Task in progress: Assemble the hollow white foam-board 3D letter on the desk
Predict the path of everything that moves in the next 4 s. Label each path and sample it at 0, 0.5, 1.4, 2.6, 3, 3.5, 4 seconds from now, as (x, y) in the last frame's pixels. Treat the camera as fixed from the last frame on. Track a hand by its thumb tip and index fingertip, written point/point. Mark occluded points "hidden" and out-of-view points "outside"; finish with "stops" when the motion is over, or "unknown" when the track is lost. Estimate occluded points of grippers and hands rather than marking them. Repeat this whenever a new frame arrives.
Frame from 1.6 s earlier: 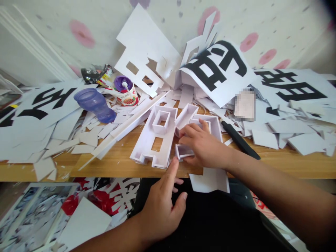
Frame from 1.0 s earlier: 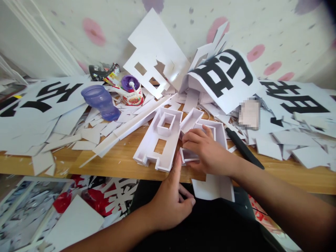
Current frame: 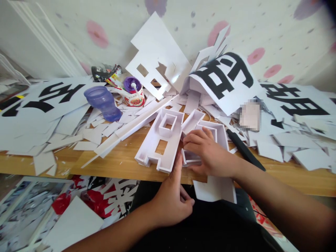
left hand: (193, 204)/(177, 152) (194, 202)/(177, 152) (195, 200)/(179, 152) (188, 176)/(183, 147) (187, 175)/(182, 147) (184, 177)/(182, 147) (184, 177)/(182, 148)
right hand: (189, 166)/(184, 154) (189, 171)/(184, 154) (189, 170)/(185, 155) (197, 165)/(192, 152) (252, 146)/(254, 145) (236, 156)/(236, 149) (231, 160)/(230, 149)

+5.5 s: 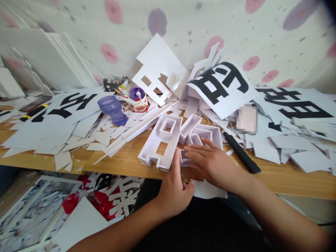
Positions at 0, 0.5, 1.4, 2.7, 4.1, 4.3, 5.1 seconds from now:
left hand: (189, 181)/(176, 148) (190, 188)/(177, 153) (150, 174)/(161, 171) (180, 170)/(178, 152) (180, 154)/(176, 153) (180, 155)/(177, 153) (177, 149)/(179, 152)
right hand: (192, 162)/(184, 157) (193, 161)/(187, 161) (234, 169)/(229, 161) unknown

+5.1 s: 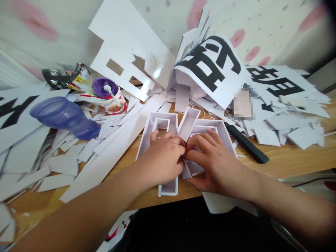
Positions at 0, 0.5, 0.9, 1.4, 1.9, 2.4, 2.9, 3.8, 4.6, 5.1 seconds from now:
left hand: (180, 160)/(183, 163) (178, 160)/(181, 164) (179, 160)/(181, 163) (179, 158)/(178, 167) (176, 154)/(181, 158) (178, 155)/(180, 159) (178, 157)/(181, 162) (171, 153)/(179, 162) (171, 153)/(180, 160) (172, 161)/(180, 164)

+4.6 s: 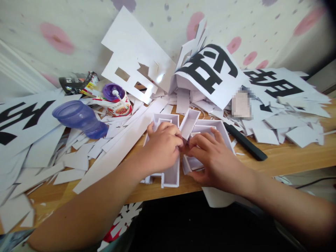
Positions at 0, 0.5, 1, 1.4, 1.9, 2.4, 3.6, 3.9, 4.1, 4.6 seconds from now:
hollow white foam-board 3D letter: (185, 148) (185, 148) (185, 148) (185, 148) (187, 148) (192, 150) (194, 148) stops
left hand: (173, 149)/(181, 155) (174, 156)/(181, 159) (173, 157)/(182, 160) (177, 158)/(183, 160) (181, 156)/(183, 160) (186, 155)/(184, 161) (185, 152)/(185, 160) (186, 152)/(184, 161) (185, 151)/(185, 160) (186, 152)/(185, 157)
right hand: (190, 166)/(186, 155) (190, 166)/(187, 155) (190, 166)/(188, 155) (191, 168)/(190, 155) (190, 170)/(192, 158) (235, 152)/(237, 141) (220, 160)/(221, 156) stops

